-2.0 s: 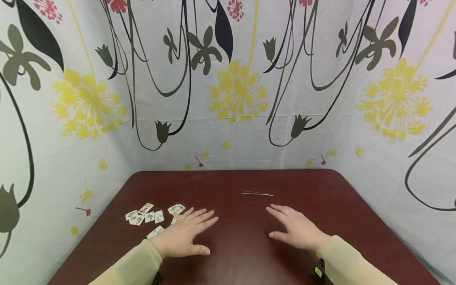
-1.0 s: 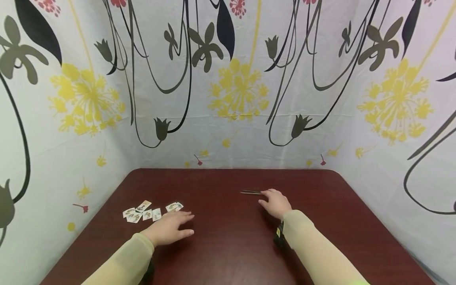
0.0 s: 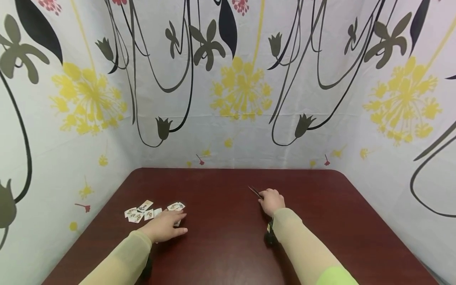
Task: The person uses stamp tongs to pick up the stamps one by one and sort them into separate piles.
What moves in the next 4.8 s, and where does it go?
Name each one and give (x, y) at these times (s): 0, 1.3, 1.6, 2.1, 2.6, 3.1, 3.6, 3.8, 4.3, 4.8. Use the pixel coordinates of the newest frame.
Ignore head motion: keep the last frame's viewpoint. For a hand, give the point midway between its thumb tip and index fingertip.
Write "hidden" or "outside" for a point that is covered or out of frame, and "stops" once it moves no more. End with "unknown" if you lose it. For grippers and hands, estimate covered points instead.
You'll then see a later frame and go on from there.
metal stamp tongs: (256, 193) (254, 194) (254, 195) (254, 199) (254, 199) (255, 199) (257, 202) (256, 204) (255, 209) (253, 211)
white stamp with orange top and dark figure: (177, 222) (178, 218) (178, 218) (185, 220) (194, 219) (202, 217) (206, 219) (207, 218) (211, 219) (219, 218)
left hand: (190, 223) (181, 228) (182, 231) (189, 234) (199, 234) (207, 233) (211, 233) (211, 233) (217, 234) (225, 233)
right hand: (263, 197) (262, 198) (263, 199) (263, 203) (264, 203) (264, 203) (266, 206) (266, 207) (264, 211) (261, 213)

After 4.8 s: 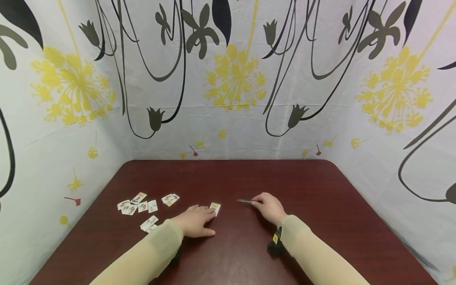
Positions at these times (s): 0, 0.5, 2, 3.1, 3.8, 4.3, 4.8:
metal stamp tongs: (248, 201) (247, 204) (244, 207) (244, 208) (257, 203) (268, 200) (274, 197)
white stamp with orange top and dark figure: (214, 209) (220, 209) (228, 208) (229, 208) (243, 203) (253, 199) (260, 197)
left hand: (220, 224) (228, 223) (240, 222) (239, 223) (224, 217) (207, 215) (193, 212)
right hand: (256, 203) (255, 206) (252, 209) (252, 210) (266, 205) (277, 202) (283, 198)

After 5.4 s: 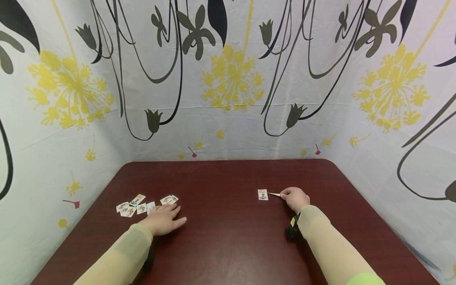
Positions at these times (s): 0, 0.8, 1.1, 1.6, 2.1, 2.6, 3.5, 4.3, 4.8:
white stamp with orange top and dark figure: (172, 201) (172, 201) (172, 201) (172, 201) (172, 201) (172, 201) (171, 200) (185, 203) (199, 206)
right hand: (285, 196) (284, 192) (285, 192) (286, 193) (286, 195) (287, 198) (286, 198) (285, 198) (277, 200)

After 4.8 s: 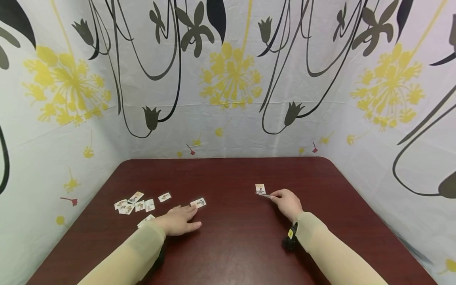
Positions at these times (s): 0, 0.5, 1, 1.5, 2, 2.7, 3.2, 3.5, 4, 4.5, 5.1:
metal stamp tongs: (268, 196) (258, 201) (251, 204) (248, 207) (246, 208) (246, 209) (246, 212) (247, 211) (244, 209) (246, 212) (247, 214)
white stamp with orange top and dark figure: (198, 203) (212, 206) (221, 208) hidden hidden (229, 212) stops
left hand: (204, 217) (217, 220) (224, 223) unknown
right hand: (275, 198) (268, 203) (260, 206) (257, 209) (255, 209) (255, 211) (256, 213) (256, 213) (253, 211) (256, 213) (257, 216)

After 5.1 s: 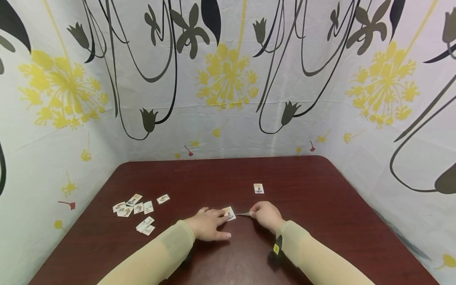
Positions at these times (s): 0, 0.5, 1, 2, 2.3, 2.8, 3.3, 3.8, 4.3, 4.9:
metal stamp tongs: (245, 214) (245, 214) (244, 212) (246, 214) (250, 210) (259, 206) (266, 201) (275, 196) stops
white stamp with orange top and dark figure: (229, 214) (228, 214) (229, 214) (231, 213) (236, 210) (244, 204) (252, 198) (261, 193) (264, 189) (264, 189)
white stamp with brownish picture: (163, 199) (163, 199) (163, 199) (163, 199) (163, 199) (163, 199) (163, 199) (165, 199) (177, 201) (193, 206)
left hand: (235, 225) (234, 225) (234, 226) (233, 226) (229, 226) (215, 221) (188, 206) (175, 205) (185, 208) (200, 215)
right hand: (255, 215) (253, 215) (253, 214) (255, 215) (260, 212) (268, 207) (276, 203) (284, 199) stops

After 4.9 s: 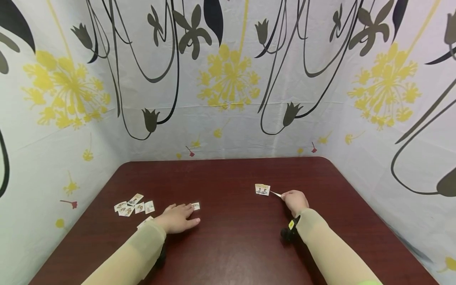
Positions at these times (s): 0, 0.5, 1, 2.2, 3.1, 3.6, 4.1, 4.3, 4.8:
metal stamp tongs: (278, 195) (279, 196) (279, 200) (254, 208) (242, 211) (238, 212) (239, 212) (241, 213) (243, 215)
white stamp with brownish picture: (195, 207) (199, 208) (202, 210) (214, 213) (223, 215) (224, 214) (224, 215) stops
left hand: (201, 215) (205, 218) (208, 220) (220, 223) (229, 224) (229, 225) (229, 225) (232, 226) (233, 225)
right hand: (287, 198) (289, 199) (289, 204) (264, 210) (251, 213) (247, 212) (248, 213) (249, 214) (253, 216)

